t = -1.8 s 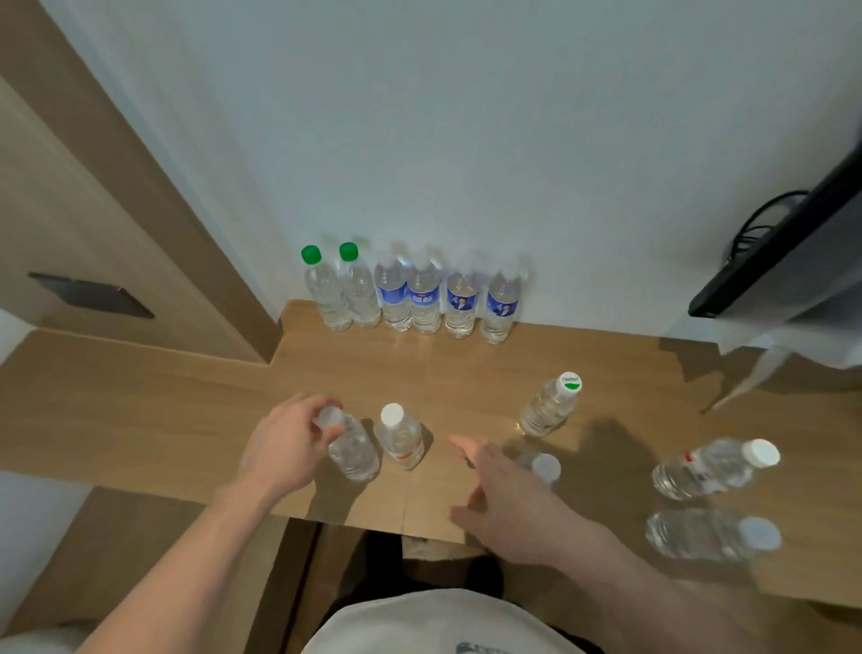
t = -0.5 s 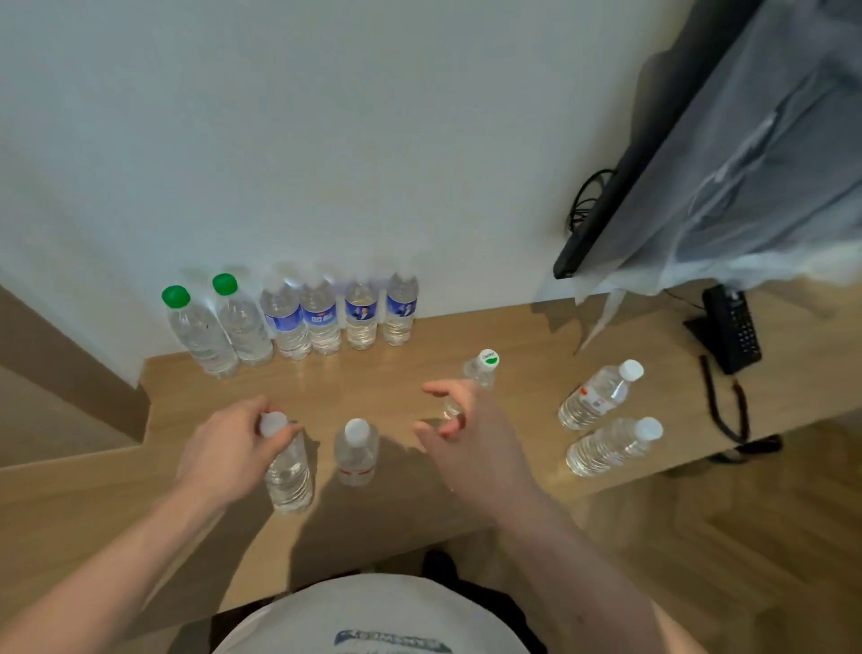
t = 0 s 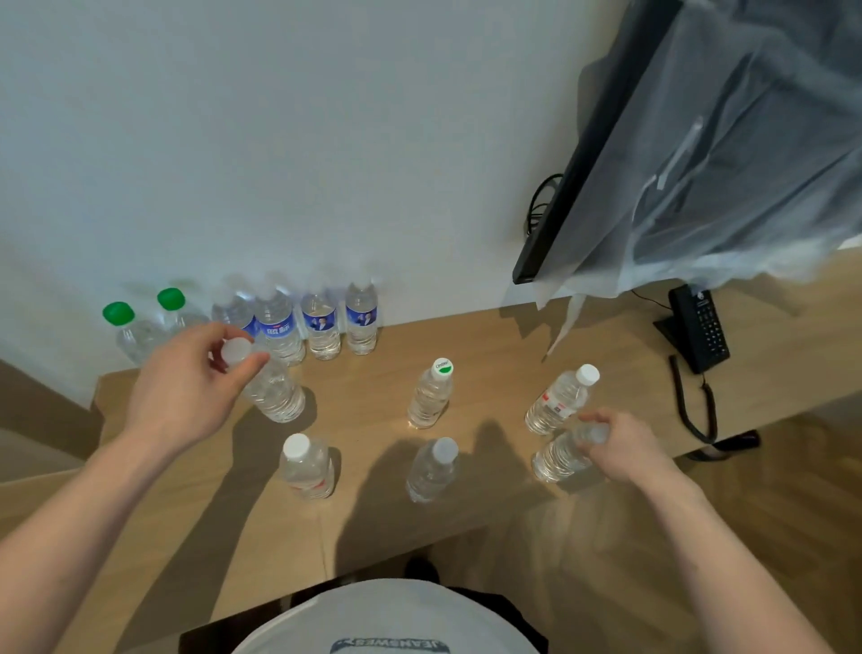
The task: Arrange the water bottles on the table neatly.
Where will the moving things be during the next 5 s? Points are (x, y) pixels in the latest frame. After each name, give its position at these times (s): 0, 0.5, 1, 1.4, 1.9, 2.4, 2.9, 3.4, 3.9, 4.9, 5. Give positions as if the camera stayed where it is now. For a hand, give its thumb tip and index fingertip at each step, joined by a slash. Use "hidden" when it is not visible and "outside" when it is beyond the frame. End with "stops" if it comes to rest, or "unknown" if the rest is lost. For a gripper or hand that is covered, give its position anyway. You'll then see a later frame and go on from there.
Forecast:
clear unlabeled water bottle: (267, 384) (285, 370) (184, 362) (149, 409) (164, 395) (165, 396) (144, 389) stops
clear unlabeled water bottle: (566, 454) (536, 420) (390, 321) (240, 359) (194, 378) (195, 380) (186, 365) stops
water bottle with red and white label: (307, 468) (307, 468) (307, 468) (307, 468) (307, 468) (307, 468) (307, 468) (316, 467) (321, 434) stops
left hand: (265, 354)/(248, 350) (273, 322)/(259, 326) (151, 306)/(134, 305) (127, 361)/(115, 352) (131, 346)/(125, 338) (123, 360)/(118, 345) (169, 413)/(160, 375) (307, 450)/(325, 426) (331, 397)/(292, 417) (322, 410)/(317, 395) (312, 405)/(307, 390)
right hand: (577, 444)/(575, 422) (556, 395)/(545, 390) (376, 253)/(372, 235) (220, 325)/(218, 312) (160, 352)/(153, 340) (167, 350)/(161, 327) (313, 389)/(301, 362) (421, 467)/(412, 440) (455, 457)/(455, 434) (572, 380)/(572, 374) (565, 369)/(561, 358)

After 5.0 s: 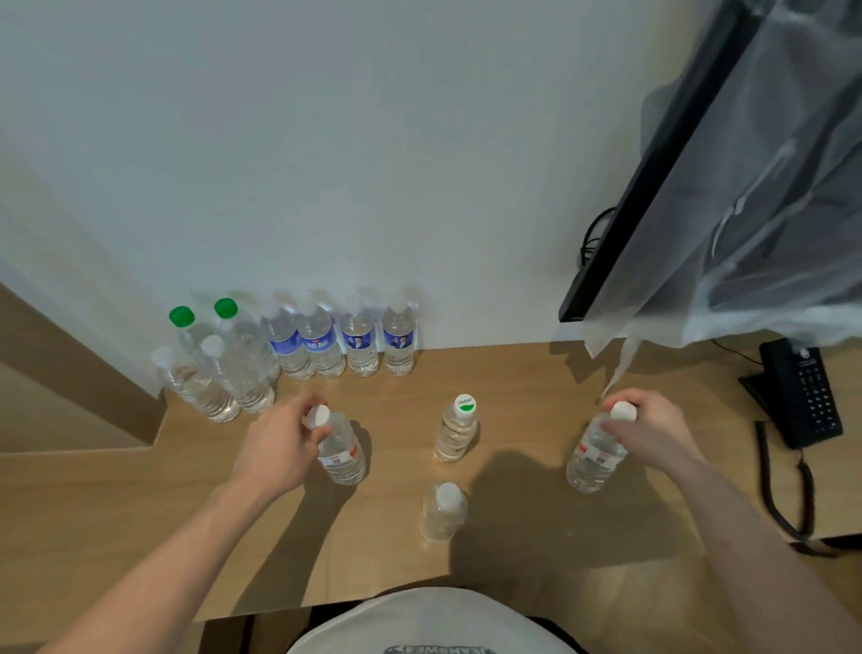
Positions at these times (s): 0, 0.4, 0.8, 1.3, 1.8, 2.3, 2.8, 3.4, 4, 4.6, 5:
water bottle with red and white label: (338, 448) (304, 400) (272, 391) (271, 388) (271, 385) (266, 375) stops
water bottle with red and white label: (599, 450) (503, 339) (366, 371) (309, 387) (304, 383) (303, 372) stops
clear unlabeled water bottle: (443, 511) (443, 511) (443, 511) (443, 511) (443, 511) (443, 511) (443, 511) (429, 487) (423, 462) (367, 387) (356, 379)
left hand: (328, 426)/(325, 410) (289, 378)/(287, 360) (259, 362)/(261, 342) (256, 356)/(260, 342) (250, 360)/(257, 346) (257, 360)/(251, 325) (418, 478)/(432, 435) (414, 451)/(414, 427) (396, 425)/(369, 452) (369, 349)/(344, 357) (363, 344)/(332, 348)
right hand: (604, 425)/(600, 411) (500, 324)/(489, 310) (353, 341)/(345, 331) (296, 366)/(289, 356) (293, 353)/(286, 338) (318, 382)/(307, 346) (497, 433)/(488, 401) (480, 429)/(457, 386) (467, 416)/(470, 400) (456, 409)/(458, 396) (444, 392)/(444, 384)

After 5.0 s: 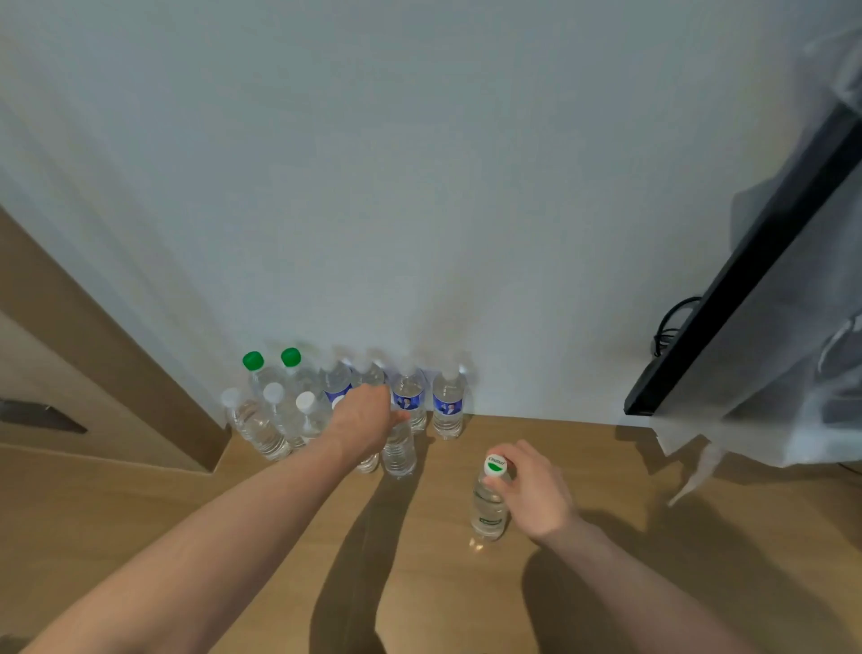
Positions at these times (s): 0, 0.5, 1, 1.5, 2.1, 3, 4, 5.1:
water bottle with red and white label: (353, 434) (353, 434) (353, 434) (355, 429) (365, 426) (345, 404) stops
water bottle with green and white cap: (490, 500) (432, 439) (432, 440) (430, 437) (423, 449) (428, 437) (425, 429) (424, 430)
left hand: (407, 411)/(377, 411) (392, 410)/(386, 397) (398, 414)/(391, 396) (355, 436)/(340, 418) (356, 415)/(366, 395) (312, 403)/(315, 385) (382, 425)/(390, 392) (234, 389)/(228, 403)
right hand: (485, 476)/(486, 466) (426, 418)/(433, 405) (426, 417)/(433, 409) (416, 420)/(416, 391) (391, 416)/(386, 395) (430, 423)/(423, 405) (426, 420)/(424, 408) (422, 435)/(442, 382)

